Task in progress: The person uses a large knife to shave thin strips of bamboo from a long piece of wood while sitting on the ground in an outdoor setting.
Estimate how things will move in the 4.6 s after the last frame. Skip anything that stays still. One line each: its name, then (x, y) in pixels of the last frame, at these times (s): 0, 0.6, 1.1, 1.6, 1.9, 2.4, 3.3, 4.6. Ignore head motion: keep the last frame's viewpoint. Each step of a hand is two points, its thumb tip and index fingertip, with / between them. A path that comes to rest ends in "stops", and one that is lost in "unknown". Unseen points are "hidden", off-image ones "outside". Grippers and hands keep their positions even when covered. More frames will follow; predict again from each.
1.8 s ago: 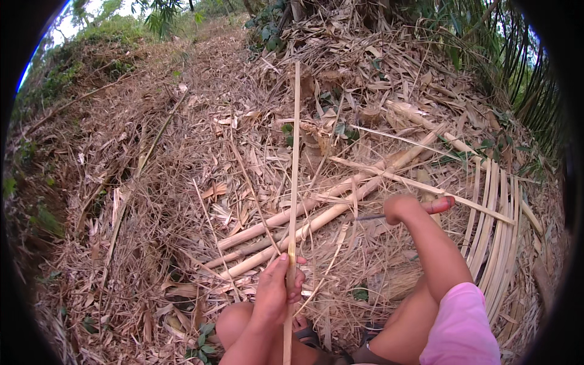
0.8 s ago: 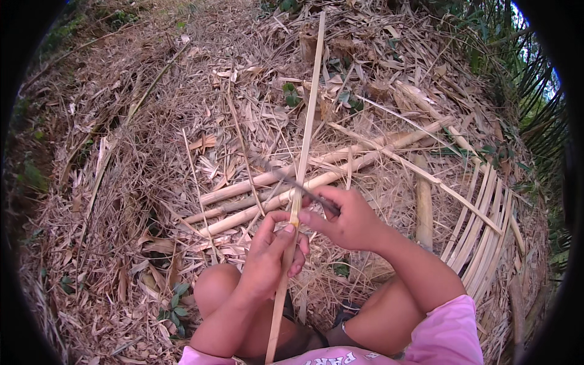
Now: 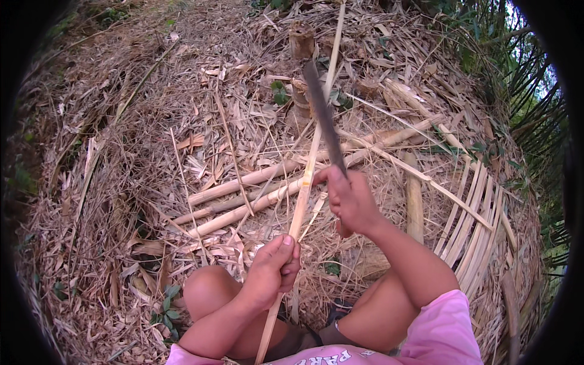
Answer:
large knife with reddish handle: (332, 144) (275, 214) (270, 229) (269, 222) (313, 136) (298, 197) (258, 191) (323, 171)
long thin bamboo strip: (308, 181) (289, 184) (283, 195) (275, 195) (300, 196) (182, 172) (90, 185) (235, 83)
left hand: (288, 237)/(296, 256) (276, 234)/(281, 255) (269, 232)/(270, 255) (267, 227)/(270, 252) (276, 233)/(278, 261) (203, 188)/(231, 202) (28, 206)/(52, 161) (204, 78)/(233, 82)
right hand: (323, 176)/(319, 187) (281, 229)/(316, 206) (282, 230)/(311, 208) (278, 231)/(308, 215) (316, 157)/(336, 173) (279, 224)/(285, 230) (258, 212)/(269, 205) (317, 193)/(318, 182)

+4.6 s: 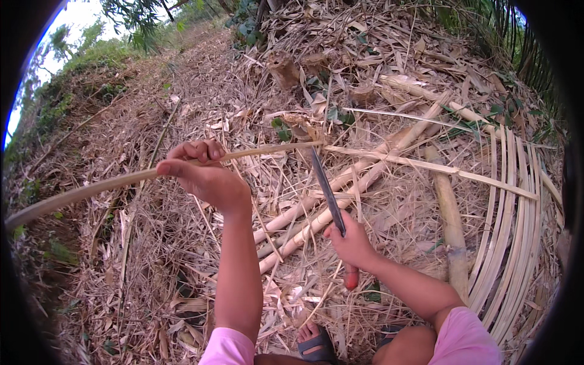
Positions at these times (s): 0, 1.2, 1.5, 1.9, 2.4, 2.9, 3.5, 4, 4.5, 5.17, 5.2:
large knife with reddish handle: (332, 206) (306, 199) (304, 197) (295, 200) (282, 207) (266, 227) (264, 236) (282, 214) (290, 202) (290, 202) (286, 205)
long thin bamboo strip: (187, 164) (193, 228) (207, 218) (216, 223) (216, 232) (216, 234) (211, 243) (212, 249) (210, 252) (214, 247) (213, 247)
left hand: (153, 175)/(190, 161) (99, 317)/(140, 285) (125, 280)/(167, 250) (134, 295)/(173, 267) (139, 309)/(179, 275) (140, 306)/(179, 277) (147, 312)/(181, 283) (152, 318)/(183, 289) (153, 320)/(184, 292) (160, 316)/(187, 283) (159, 316)/(186, 284)
right hand: (331, 231)/(331, 219) (314, 220)/(312, 200) (311, 222)/(311, 197) (306, 227)/(303, 198) (297, 234)/(295, 206) (296, 229)/(303, 227) (296, 230)/(305, 229) (297, 229)/(302, 225) (301, 225)/(305, 223) (305, 219)/(310, 216) (302, 221)/(306, 217)

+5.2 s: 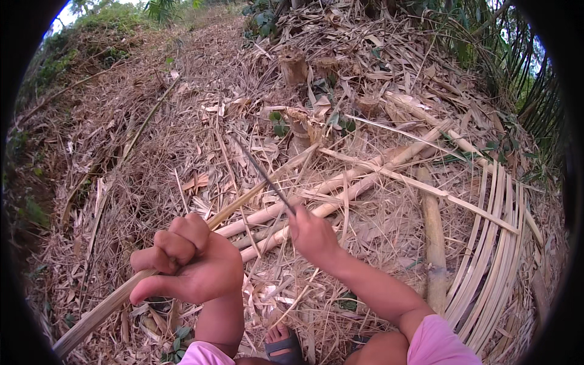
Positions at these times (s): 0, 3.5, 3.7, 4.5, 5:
large knife with reddish handle: (281, 196) hidden hidden (322, 282) (322, 282)
long thin bamboo strip: (208, 225) hidden hidden (344, 308) (504, 307)
right hand: (294, 216)/(298, 212) (356, 223)/(356, 232) (341, 239)/(340, 248) (375, 271)/(360, 273) (479, 350)/(467, 357)

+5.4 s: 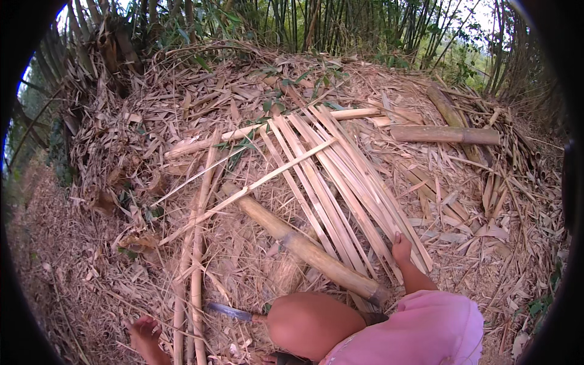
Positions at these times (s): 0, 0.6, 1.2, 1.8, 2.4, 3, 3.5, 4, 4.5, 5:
long thin bamboo strip: (376, 187) (379, 199) (377, 195) hidden hidden hidden hidden hidden hidden hidden
wider flat bamboo strip: (245, 192) (245, 192) (245, 192) (251, 189) (274, 116) (49, 92) (15, 168) (113, 315) (156, 307) (141, 286)
left hand: (125, 320)/(142, 317) (154, 315)/(160, 315) (187, 324)/(181, 318) (189, 331)/(179, 332) (186, 307)/(179, 309) (143, 304)/(156, 297) (115, 319)/(125, 312) outside/(117, 361) outside outside
right hand: (396, 232)/(395, 239) (396, 238)/(396, 244) (325, 197)/(323, 192) (284, 172)/(280, 170) (334, 55)/(318, 48) unknown

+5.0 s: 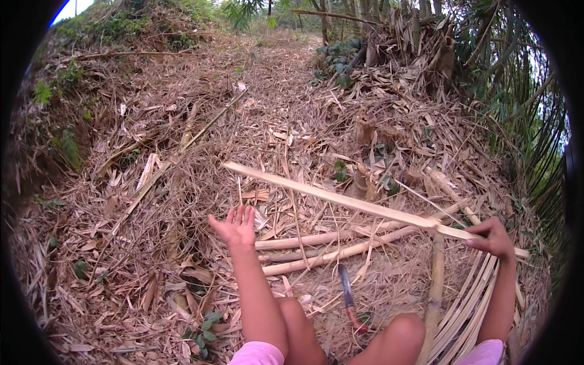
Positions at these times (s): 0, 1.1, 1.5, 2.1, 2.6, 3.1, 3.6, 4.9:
large knife with reddish handle: (349, 300) (347, 293) (344, 301) (345, 292) (364, 242) (336, 228) (344, 224) (315, 239)
wider flat bamboo strip: (383, 212) (290, 212) (293, 207) (294, 209) (294, 213) (302, 224) (322, 223) (309, 253)
left hand: (206, 214)/(232, 209) (254, 206)/(289, 216) (267, 197)/(296, 208) (284, 196)/(311, 210) (285, 205)/(315, 212) (301, 216)/(329, 225) (328, 226)/(345, 206) (255, 325)/(305, 286)
right hand: (468, 247)/(465, 233) (346, 311)/(348, 303) (342, 313)/(350, 307) (339, 304)/(344, 306) (365, 268)/(368, 272) (352, 255)/(357, 256) (360, 248)/(366, 250) (341, 278)/(349, 268)

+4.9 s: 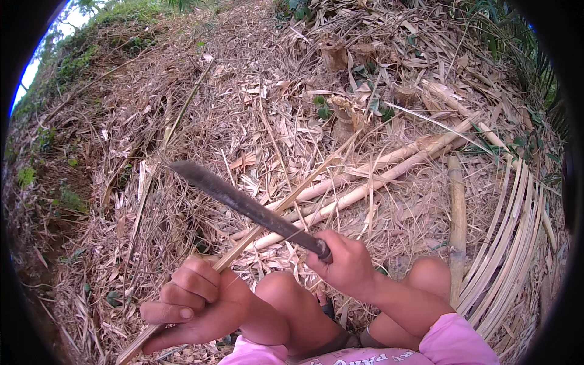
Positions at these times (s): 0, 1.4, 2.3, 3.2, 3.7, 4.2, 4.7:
large knife with reddish handle: (265, 217) (278, 216) (298, 228) (298, 217) (290, 197) (310, 186) (307, 187)
wider flat bamboo strip: (239, 248) (246, 245) (294, 220) (291, 216) (265, 213) (254, 231) (244, 236)
left hand: (147, 351)/(185, 316) (149, 351)/(185, 317) (183, 361)/(223, 343) (181, 349)/(206, 335) (142, 347)/(174, 307) (153, 348)/(184, 309) (151, 337)/(182, 302)
right hand: (307, 260)/(315, 247) (323, 238)/(333, 233) (319, 263)/(327, 249) (320, 251)/(328, 238) (321, 229)/(330, 220) (330, 224)/(342, 221) (326, 219)/(334, 219)

